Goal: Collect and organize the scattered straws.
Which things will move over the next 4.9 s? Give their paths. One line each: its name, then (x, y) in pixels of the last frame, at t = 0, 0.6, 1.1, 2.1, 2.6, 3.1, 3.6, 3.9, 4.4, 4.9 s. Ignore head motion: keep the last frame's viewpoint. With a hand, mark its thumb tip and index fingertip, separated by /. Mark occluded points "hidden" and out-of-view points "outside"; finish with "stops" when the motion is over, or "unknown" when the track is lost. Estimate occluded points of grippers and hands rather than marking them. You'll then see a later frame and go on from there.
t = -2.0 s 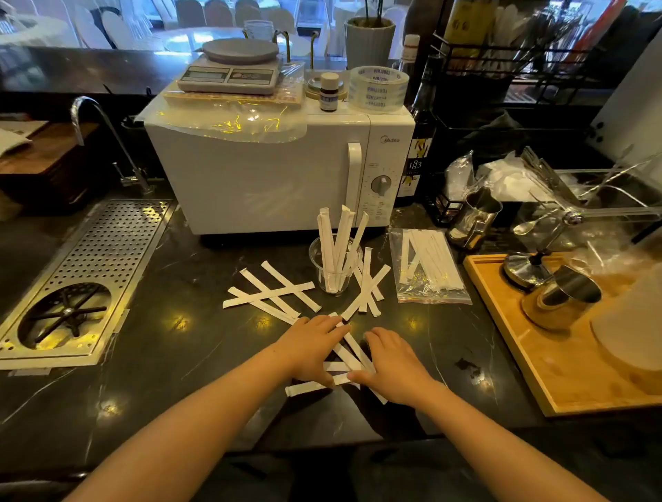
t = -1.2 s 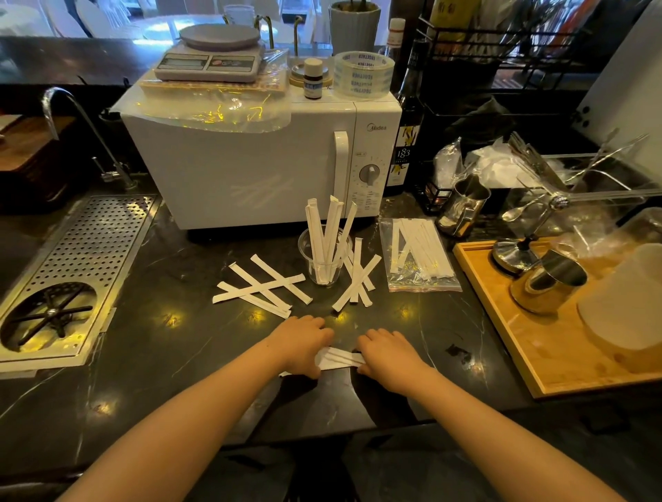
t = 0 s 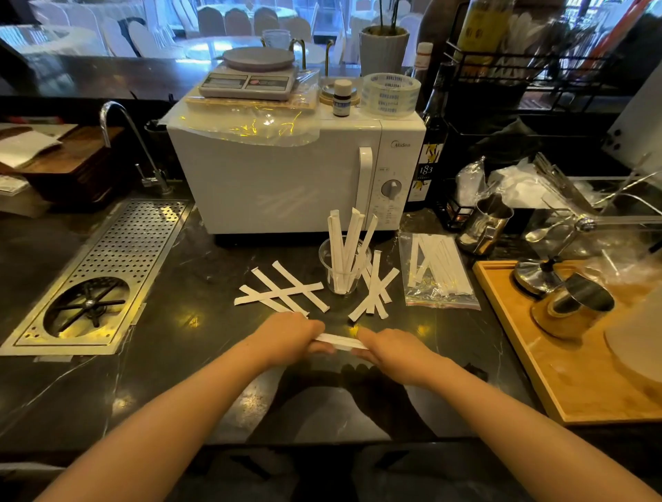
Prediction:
bundle of paper-wrapped straws: (339, 342) (332, 263) (312, 284) (291, 287) (310, 283) (329, 287) (359, 267) (351, 272) (309, 282) (237, 295)
small bunch of paper-wrapped straws: (374, 288) (374, 288) (374, 288) (374, 292) (386, 291) (397, 275) (388, 266) (362, 270) hidden hidden
left hand: (336, 345)/(316, 340) (348, 261)/(354, 258) (317, 261)/(327, 276) (296, 266)/(304, 282) (315, 263)/(323, 279) (337, 265)/(343, 282) (381, 251)/(385, 254) (383, 258)/(369, 248) (329, 276)/(335, 256) (252, 278)/(250, 285)
right hand: (353, 348)/(358, 342) (335, 292)/(332, 312) (331, 330)/(327, 317) (352, 278)/(377, 266) (375, 282)/(376, 280) (392, 268)/(398, 272) (370, 250)/(362, 251) (349, 264)/(341, 260) (299, 278)/(311, 280) (271, 285)/(282, 255)

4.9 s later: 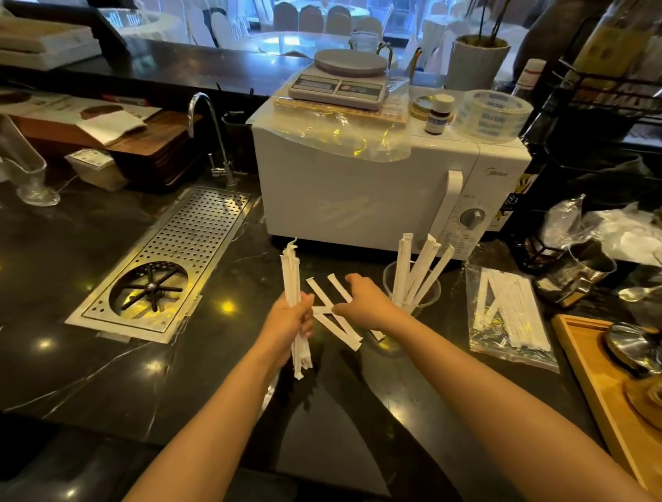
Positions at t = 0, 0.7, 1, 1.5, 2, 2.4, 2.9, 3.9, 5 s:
bundle of paper-wrapped straws: (296, 311) (270, 309) (278, 307) (280, 308) (299, 303) (337, 298) (380, 317) (439, 319) (447, 277)
small bunch of paper-wrapped straws: (336, 312) (328, 312) (326, 309) (334, 309) (337, 304) (356, 310) hidden hidden hidden
left hand: (314, 295)/(311, 302) (288, 295)/(283, 302) (296, 294)/(292, 299) (298, 294)/(294, 302) (322, 289)/(316, 297) (368, 289)/(361, 282) (403, 308)/(402, 295) (454, 333)/(470, 309) (456, 278)/(463, 261)
right hand: (331, 305)/(345, 273) (326, 320)/(342, 299) (337, 319)/(339, 306) (343, 318)/(342, 312) (331, 302)/(333, 306) (346, 305)/(344, 312) (376, 322)/(372, 328) (418, 314)/(408, 301) (434, 258)/(426, 251)

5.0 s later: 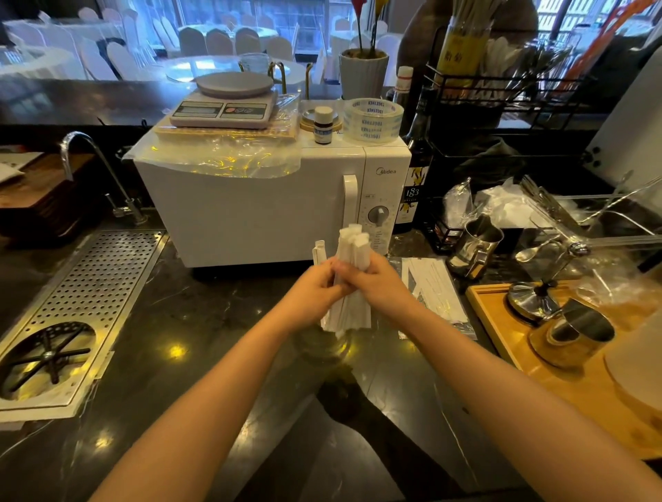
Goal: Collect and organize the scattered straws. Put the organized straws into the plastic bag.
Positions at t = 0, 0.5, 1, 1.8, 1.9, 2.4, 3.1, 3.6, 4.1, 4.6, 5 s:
bundle of paper-wrapped straws: (350, 277) (331, 260) (329, 279) (322, 275) stops
batch of white wrapped straws: (434, 290) (434, 290) (434, 290) (434, 290) (434, 290) (434, 290) (434, 290) (434, 290) (430, 291) (429, 284) (424, 302)
left hand: (357, 276)/(364, 259) (337, 245)/(343, 231) (332, 254)/(334, 246) (303, 252)/(306, 225) (304, 251)/(306, 224) (308, 239)/(299, 208) (422, 269)/(423, 233) (415, 311)/(397, 289) (415, 316)/(398, 294) (413, 296)/(413, 290) (427, 267)/(426, 275)
right hand: (335, 261)/(327, 256) (315, 229)/(311, 225) (318, 252)/(316, 239) (352, 272)/(327, 233) (356, 272)/(331, 231) (338, 263)/(344, 223) (414, 254)/(431, 227) (452, 301)/(466, 290) (450, 315)/(461, 298) (453, 304)/(451, 292) (459, 273)/(455, 273)

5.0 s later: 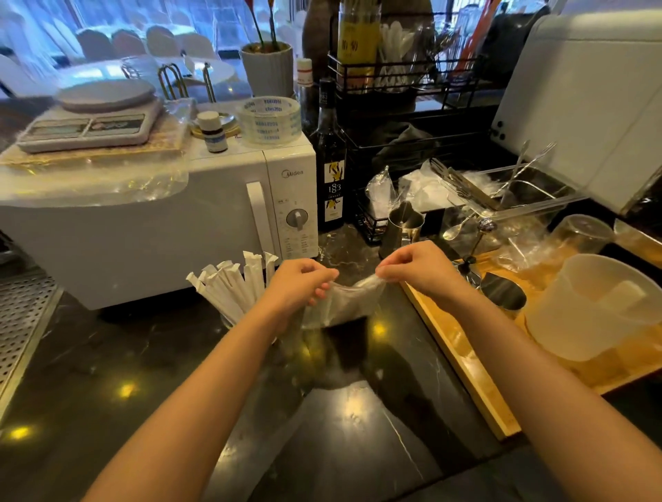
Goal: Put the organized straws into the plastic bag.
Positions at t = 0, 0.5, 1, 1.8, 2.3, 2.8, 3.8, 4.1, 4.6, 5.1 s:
clear plastic zip bag: (344, 300) (297, 368) (219, 446) (152, 496) (169, 483) (173, 482) (187, 467) (181, 455) (190, 435) (178, 426)
batch of white wrapped straws: (344, 306) (299, 375) (230, 447) (163, 493) (180, 483) (185, 479) (199, 463) (194, 458) (202, 436) (188, 423)
left hand: (340, 271)/(339, 279) (287, 324)/(292, 323) (221, 346)/(212, 359) (195, 352)/(213, 395) (197, 349)/(218, 391) (202, 351)/(210, 384) (214, 344)/(236, 385) (202, 342)/(200, 392) (200, 350)/(195, 386) (141, 366)/(124, 394)
right hand: (374, 271)/(371, 271) (330, 331)/(337, 342) (229, 397)/(248, 411) (162, 393)/(159, 417) (170, 396)/(196, 407) (166, 380)/(189, 409) (193, 371)/(196, 401) (194, 364)/(190, 393) (206, 354)/(210, 379) (255, 347)/(266, 355)

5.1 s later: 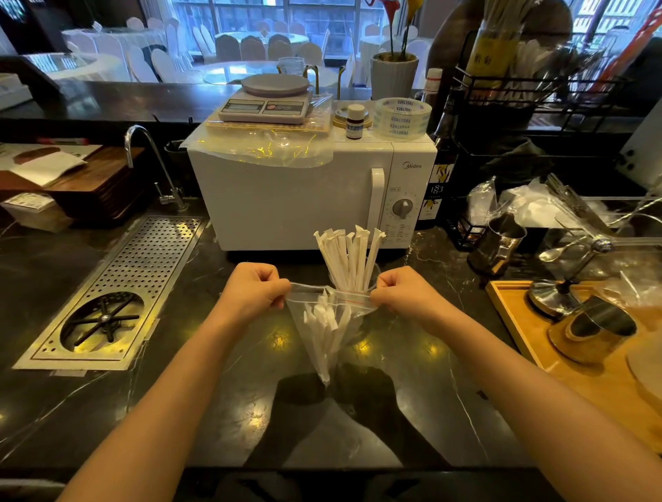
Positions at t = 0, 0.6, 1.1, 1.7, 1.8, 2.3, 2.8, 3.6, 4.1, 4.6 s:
clear plastic zip bag: (327, 324) (311, 318) (322, 333) (344, 243) (348, 232) (361, 213) (359, 223) (364, 187) (386, 148) (453, 202)
batch of white wrapped straws: (325, 329) (305, 319) (321, 323) (337, 235) (342, 224) (357, 213) (355, 234) (353, 251) stops
left hand: (287, 285)/(281, 298) (320, 269)/(307, 274) (368, 301)/(354, 292) (332, 220)/(337, 218) (339, 210)/(343, 206) (357, 200)/(363, 186) (355, 216)/(355, 201) (346, 179)/(354, 172) (361, 125)/(366, 123) (415, 164)/(420, 177)
right hand: (367, 297)/(381, 302) (361, 261)/(318, 299) (334, 295)/(319, 291) (339, 225)/(330, 203) (343, 216)/(337, 194) (363, 204)/(356, 183) (361, 219)/(351, 204) (375, 183)/(368, 160) (415, 137)/(400, 128) (486, 175)/(482, 195)

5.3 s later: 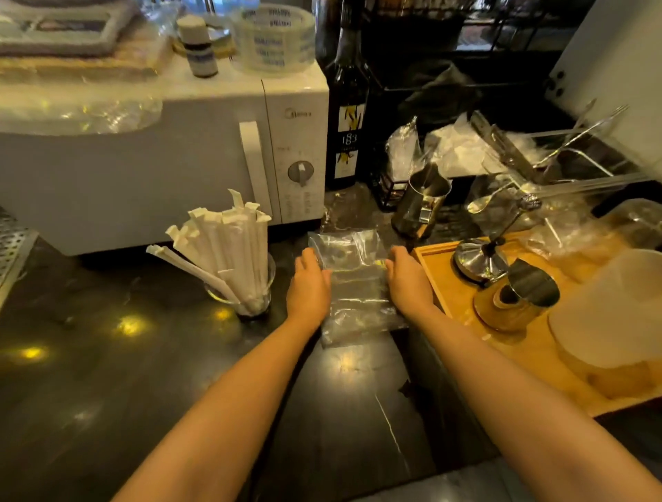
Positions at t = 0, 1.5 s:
left hand: (327, 268)/(315, 258) (331, 264)/(311, 240)
right hand: (387, 258)/(391, 257) (348, 271)/(363, 243)

